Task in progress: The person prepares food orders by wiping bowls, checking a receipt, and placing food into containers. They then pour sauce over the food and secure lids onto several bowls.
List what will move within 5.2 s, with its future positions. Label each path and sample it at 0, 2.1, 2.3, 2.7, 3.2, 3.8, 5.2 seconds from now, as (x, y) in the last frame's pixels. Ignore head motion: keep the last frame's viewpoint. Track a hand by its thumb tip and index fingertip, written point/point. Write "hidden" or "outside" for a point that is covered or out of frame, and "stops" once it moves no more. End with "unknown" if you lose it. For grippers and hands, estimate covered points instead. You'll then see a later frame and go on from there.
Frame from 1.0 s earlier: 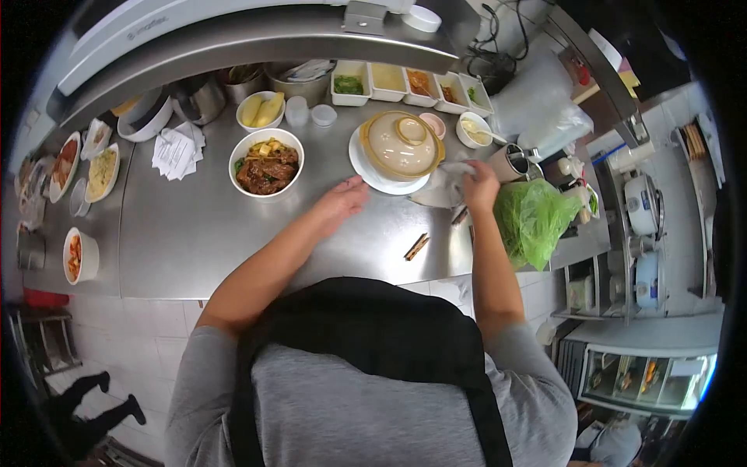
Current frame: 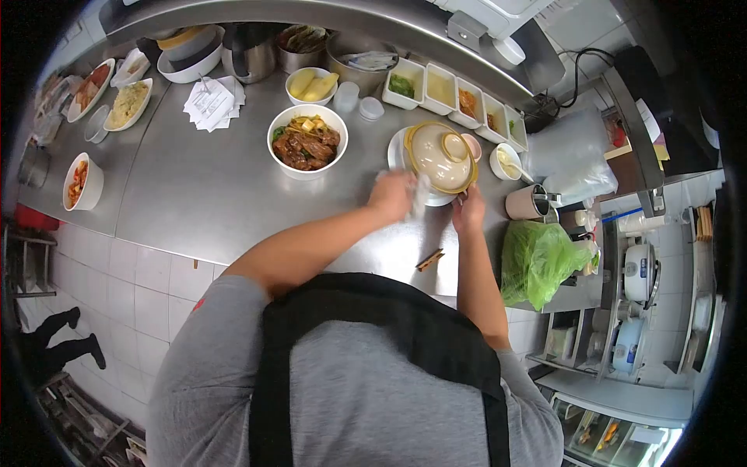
tan lidded clay pot on a white plate: (439, 159) hidden (493, 348) (540, 362) (564, 334) (577, 295) (598, 279)
white wiping cloth: (418, 196) (371, 218) (371, 218) (371, 218) (371, 218) (371, 218) hidden
small metal bowl: hidden hidden hidden (474, 286) (565, 304) (573, 298) (627, 310)

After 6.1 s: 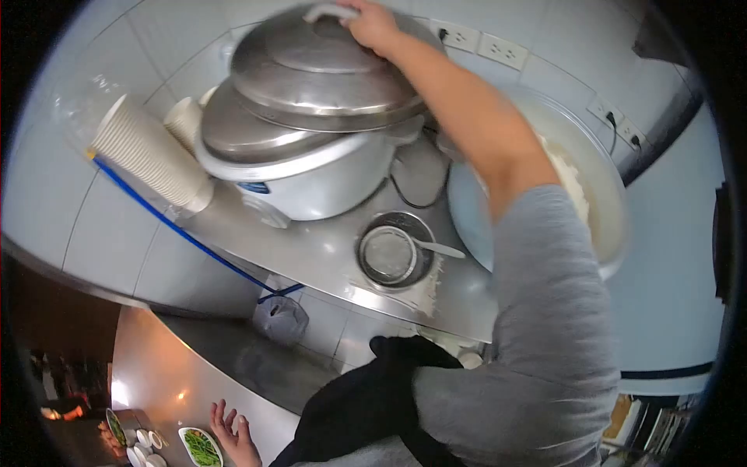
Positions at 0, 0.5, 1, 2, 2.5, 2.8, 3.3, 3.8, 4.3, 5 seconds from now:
steel rice cooker lid with white handle: (330, 64) (554, 170) (549, 160) (535, 172) (555, 172) (554, 170) (562, 177) (559, 130) hidden hidden
steel rice cooker lid with white handle: (259, 126) (259, 126) (259, 126) (259, 126) (259, 126) (259, 126) (259, 126) (279, 104) (280, 98) (277, 104)
left hand: (238, 420)/(215, 406) (273, 414)/(254, 396) (317, 443)/(293, 429) (428, 422)/(404, 412) (410, 416)/(386, 401) (351, 439)/(326, 426) (271, 464)/(244, 453) (241, 461)/(213, 453) (238, 450)/(212, 443) outside
right hand: (349, 23)/(349, 8) (605, 155)/(603, 129) (603, 135)/(594, 119) (539, 58)/(529, 50) (583, 133)/(573, 114) (577, 128)/(568, 111) (550, 115)/(544, 89) (276, 61)/(261, 53) (272, 56)/(259, 50) (218, 93)/(210, 65)

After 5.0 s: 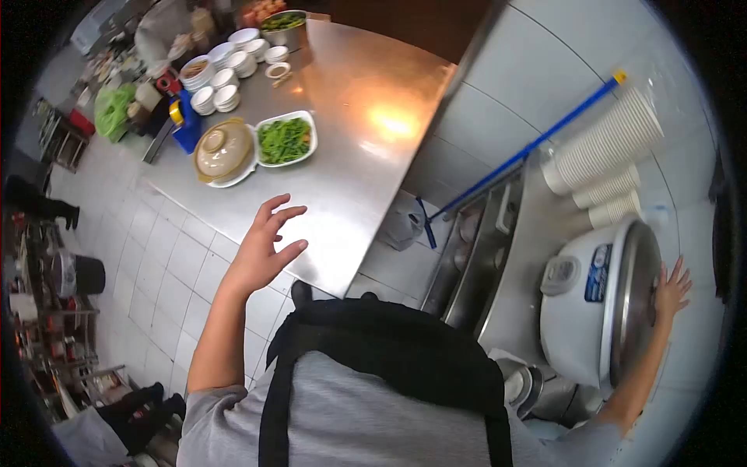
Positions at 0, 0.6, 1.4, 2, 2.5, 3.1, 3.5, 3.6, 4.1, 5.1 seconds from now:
tan lidded clay pot on a white plate: (225, 153) (225, 153) (224, 150) (242, 135) (293, 91) (331, 59) stops
white square dish of green vegetables: (285, 139) (285, 139) (285, 139) (328, 93) (395, 66) stops
wooden clothespin: (281, 81) (257, 83) (289, 101) (349, 66) (421, 56) (428, 60) (428, 60) (428, 60) (428, 60) hidden
left hand: (299, 242)/(299, 210) (168, 231)/(166, 216) (199, 175)/(201, 167) (222, 151)/(217, 141) (269, 106)/(264, 96) (314, 76)/(314, 71) (277, 87)/(284, 85) (242, 123)/(253, 120) (170, 291)/(174, 286) (128, 327)/(129, 328)
right hand: (662, 261)/(679, 252) (283, 90)/(274, 84) (304, 102)/(313, 91) (346, 106)/(344, 100) (399, 84)/(400, 82) (311, 113)/(308, 111) (303, 140)/(301, 140) (298, 165)/(295, 165) (199, 218)/(199, 216) (144, 166)/(147, 164)

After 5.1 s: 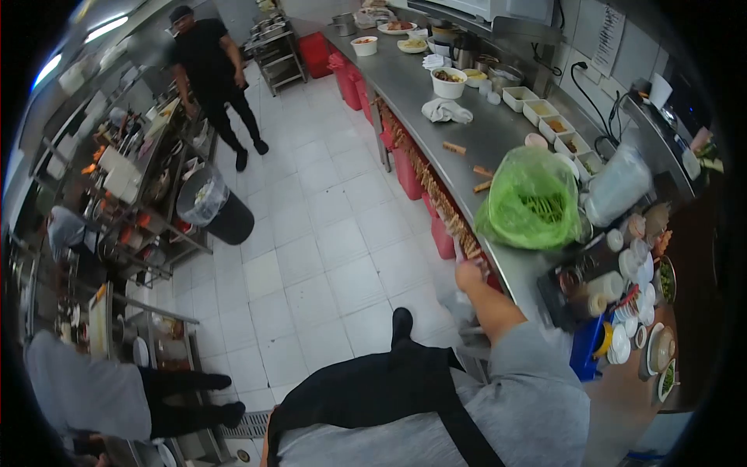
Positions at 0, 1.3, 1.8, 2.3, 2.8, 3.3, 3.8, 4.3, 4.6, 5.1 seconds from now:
white wiping cloth: (446, 112) (446, 112) (446, 112) (446, 112) (446, 112) (446, 112) (446, 112) (464, 126) stops
white paper bowl of orange stir-fry: (364, 46) (367, 38) (375, 34) (449, 53) (512, 94) (516, 98) (508, 101) (480, 100) stops
left hand: (290, 406)/(286, 402) (352, 47)/(352, 52) (357, 43)/(358, 45) (439, 61)/(443, 65) (499, 96)/(498, 98) (504, 98)/(504, 99) (493, 97)/(494, 101) (447, 100)/(452, 98) (443, 120)/(455, 113) (475, 70)/(479, 60)
right hand: (464, 274)/(465, 272) (462, 84)/(461, 87) (439, 87)/(445, 89) (540, 116)/(543, 121) (563, 123)/(565, 128) (558, 114)/(558, 116) (556, 122)/(557, 126) (453, 125)/(461, 124) (482, 86)/(506, 80) (556, 450)/(546, 452)

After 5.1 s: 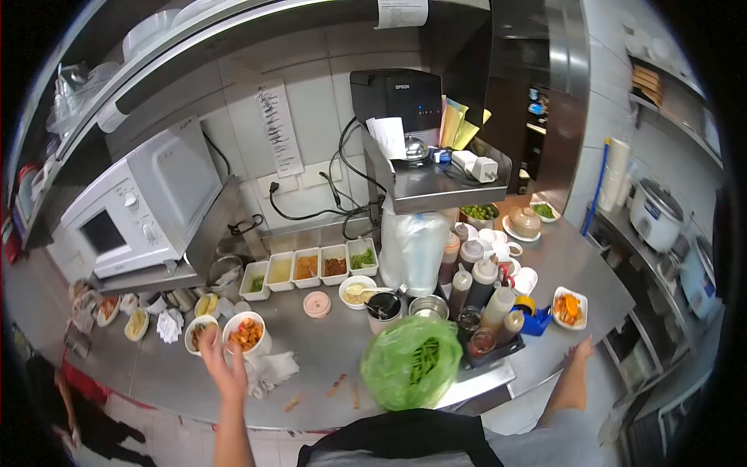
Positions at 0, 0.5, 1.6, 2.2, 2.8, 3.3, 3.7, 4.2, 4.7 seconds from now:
white square dish of orange food: (570, 308) (571, 307) (570, 234) stops
white paper receipt: (402, 13) (402, 13) (588, 320) (573, 330) stops
left hand: (236, 346)/(226, 330) (399, 29)/(384, 10) (583, 336)/(581, 314) (564, 342)/(566, 331) stops
right hand: (591, 333)/(588, 340) (582, 326)/(574, 328) (596, 298)/(588, 296) (578, 333)/(575, 322) (580, 334)/(577, 320) stops

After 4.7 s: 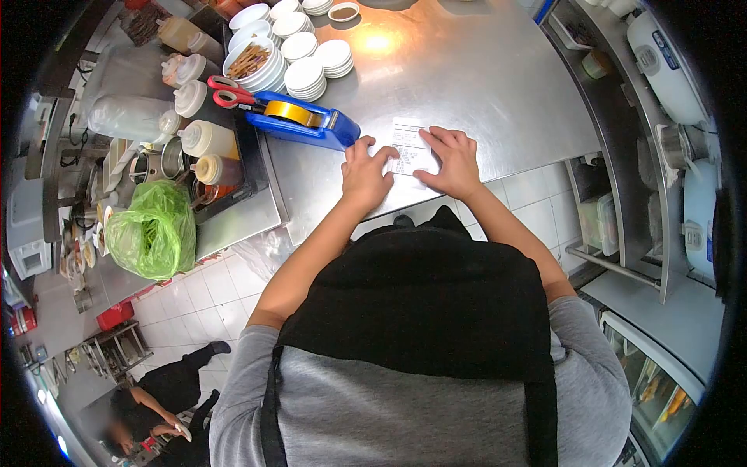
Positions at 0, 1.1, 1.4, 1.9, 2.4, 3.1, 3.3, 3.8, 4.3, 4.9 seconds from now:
white paper receipt: (410, 151) (411, 151) (410, 151) (409, 151) (409, 151) (409, 151) (409, 151) (412, 104) (82, 170) hidden
left hand: (389, 177)/(394, 157) (387, 182)/(393, 165) (388, 181)/(392, 164) (380, 181)/(378, 164) (386, 184)/(391, 166) (383, 185)/(384, 169) (386, 187)/(387, 173) (315, 240)/(305, 229) (233, 336)/(227, 333) (201, 334)/(198, 333)

